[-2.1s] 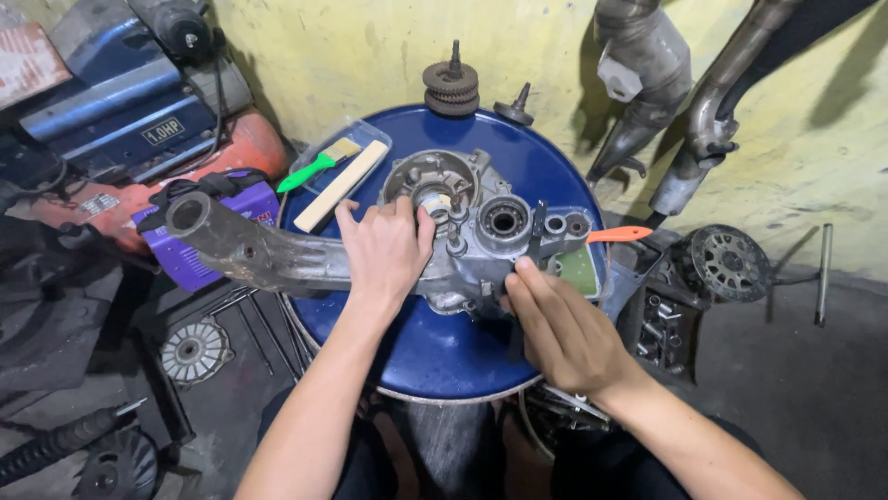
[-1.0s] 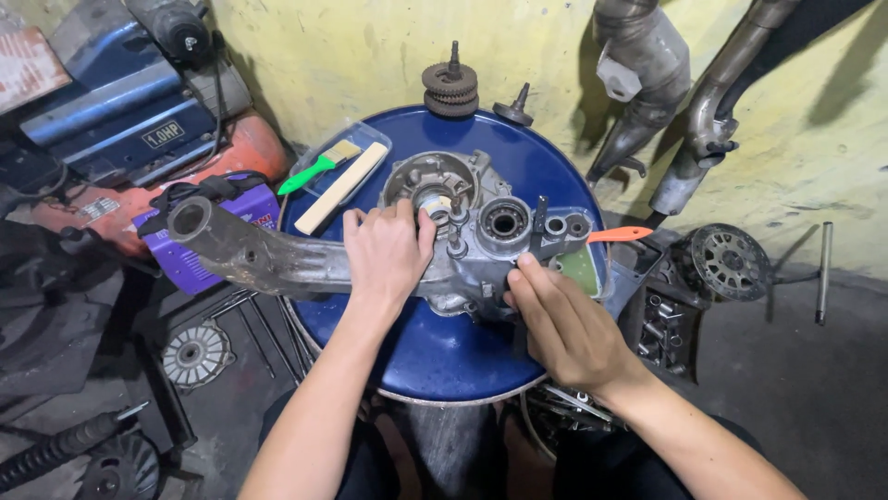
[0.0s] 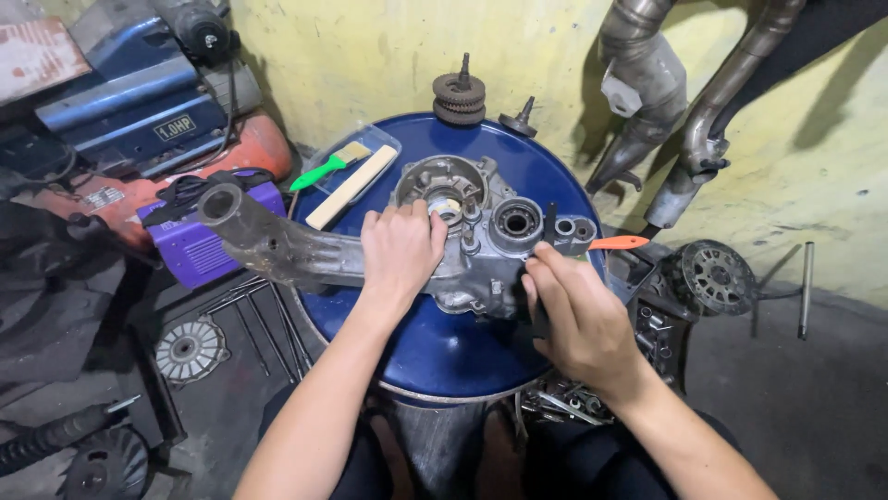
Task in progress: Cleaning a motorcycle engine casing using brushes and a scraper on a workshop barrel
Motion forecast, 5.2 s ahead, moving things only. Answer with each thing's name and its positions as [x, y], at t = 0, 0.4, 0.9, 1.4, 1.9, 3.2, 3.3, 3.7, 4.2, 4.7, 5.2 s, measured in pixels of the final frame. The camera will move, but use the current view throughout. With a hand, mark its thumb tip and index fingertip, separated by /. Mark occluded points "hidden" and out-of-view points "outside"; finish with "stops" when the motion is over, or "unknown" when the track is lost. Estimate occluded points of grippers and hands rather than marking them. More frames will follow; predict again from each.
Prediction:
black scrub brush: [544, 271] [542, 277] [539, 284] [535, 291] [544, 274] [666, 235] [666, 232] [673, 232] [582, 281] [557, 262] [552, 267]
right hand: [523, 282]/[523, 259] [537, 232]/[533, 231] [520, 293]/[525, 275] [519, 294]/[523, 277] [532, 272]/[535, 260] [693, 227]/[680, 228] [697, 222]/[677, 225] [705, 218]/[682, 223] [568, 283]/[559, 275] [542, 266]/[540, 254] [539, 283]/[541, 266]

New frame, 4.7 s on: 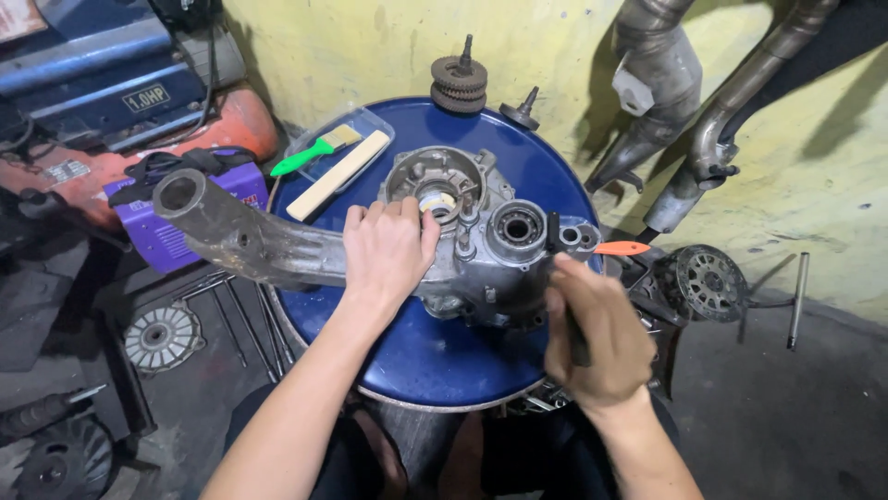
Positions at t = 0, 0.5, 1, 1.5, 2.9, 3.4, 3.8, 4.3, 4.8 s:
black scrub brush: [566, 285] [559, 290] [549, 279] [555, 255] [556, 281] [560, 253] [555, 275] [559, 252] [558, 274]
right hand: [548, 289]/[546, 274] [544, 306]/[548, 287] [525, 315]/[536, 287] [547, 321]/[539, 277] [539, 317]/[542, 292] [565, 325]/[536, 270] [538, 329]/[537, 291] [553, 302]/[539, 272] [537, 313]/[539, 287]

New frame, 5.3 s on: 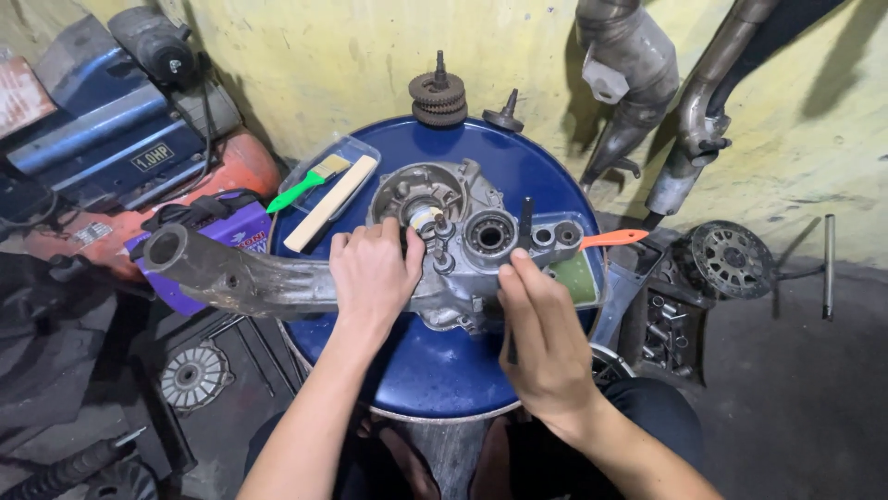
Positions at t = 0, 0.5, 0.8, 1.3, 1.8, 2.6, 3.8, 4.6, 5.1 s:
black scrub brush: [520, 261] [656, 233] [668, 232] [597, 296] [595, 311] stops
orange-handled paintbrush: [602, 240] [602, 240] [602, 240] [602, 240] [602, 240] [606, 204] [597, 221] stops
right hand: [506, 295]/[506, 268] [677, 224]/[663, 215] [683, 214]/[674, 222] [606, 294]/[596, 280] [605, 284]/[595, 277] [612, 192]/[618, 199] [600, 212]/[604, 217] [593, 216]/[606, 220] [595, 218]/[606, 226]

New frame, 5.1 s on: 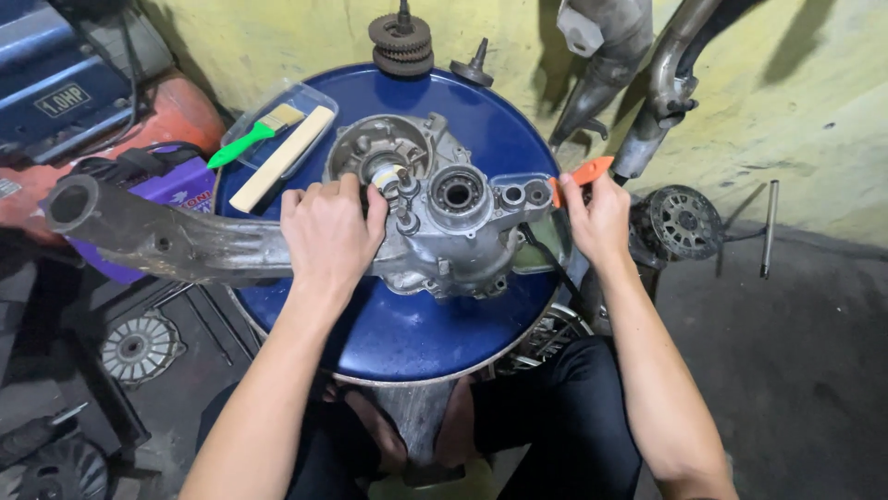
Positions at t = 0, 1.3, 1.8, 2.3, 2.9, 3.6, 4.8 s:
orange-handled paintbrush: [569, 182] [557, 216] [559, 205] [552, 205] [546, 204] [608, 184] [608, 188]
right hand: [565, 177]/[576, 186] [544, 220]/[550, 220] [549, 205]/[549, 202] [538, 213]/[543, 209] [529, 203]/[542, 210] [630, 170]/[614, 176] [616, 172]/[616, 180]

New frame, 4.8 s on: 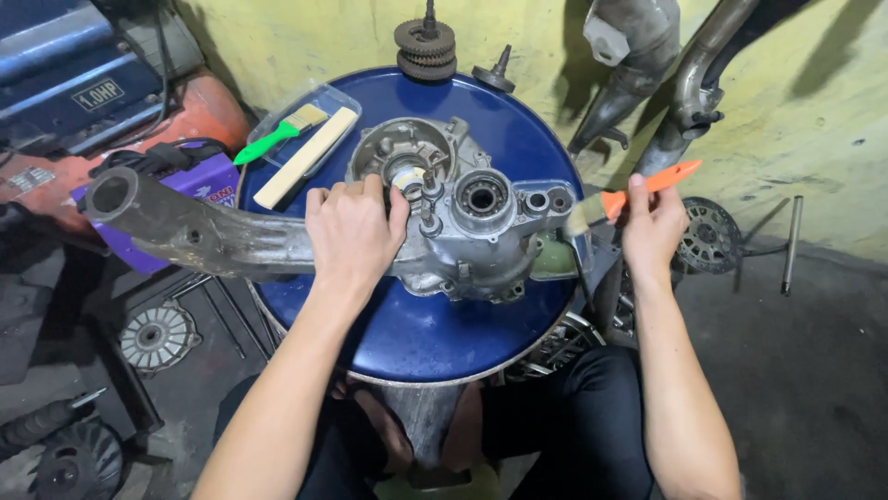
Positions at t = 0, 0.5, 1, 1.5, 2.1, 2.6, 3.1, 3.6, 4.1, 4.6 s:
orange-handled paintbrush: [629, 197] [618, 193] [629, 194] [649, 145] [583, 165] [567, 122] [566, 98] [590, 149] [571, 104] [499, 81]
right hand: [638, 181]/[637, 189] [620, 179]/[622, 181] [641, 177]/[643, 189] [652, 127]/[638, 129] [576, 141]/[569, 150] [561, 95]/[570, 88] [555, 75]/[563, 34] [589, 119]/[573, 129] [566, 76]/[562, 50] [485, 73]/[475, 59]

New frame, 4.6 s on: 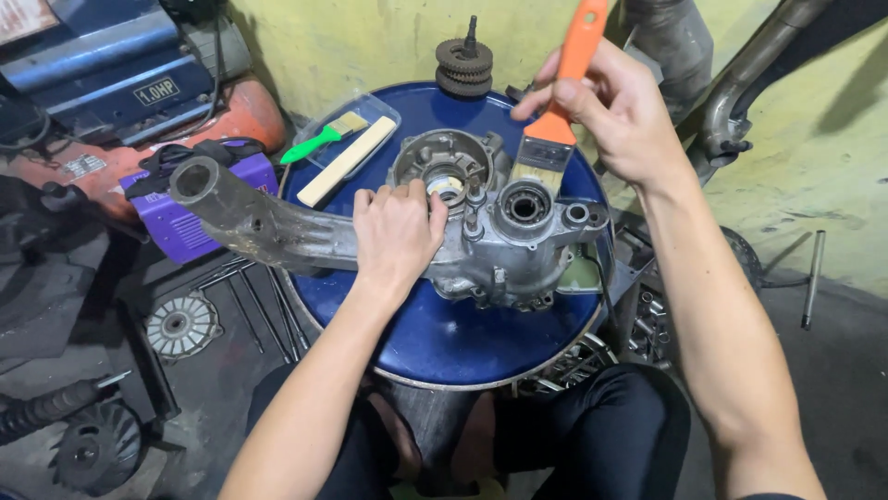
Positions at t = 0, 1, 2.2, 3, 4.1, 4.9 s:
orange-handled paintbrush: [563, 97] [480, 145] [490, 122] [489, 135] [511, 100] [504, 117]
right hand: [554, 89]/[541, 77] [455, 160]/[487, 164] [467, 127]/[481, 126] [466, 138]/[479, 141] [489, 96]/[521, 108] [482, 122]/[507, 123]

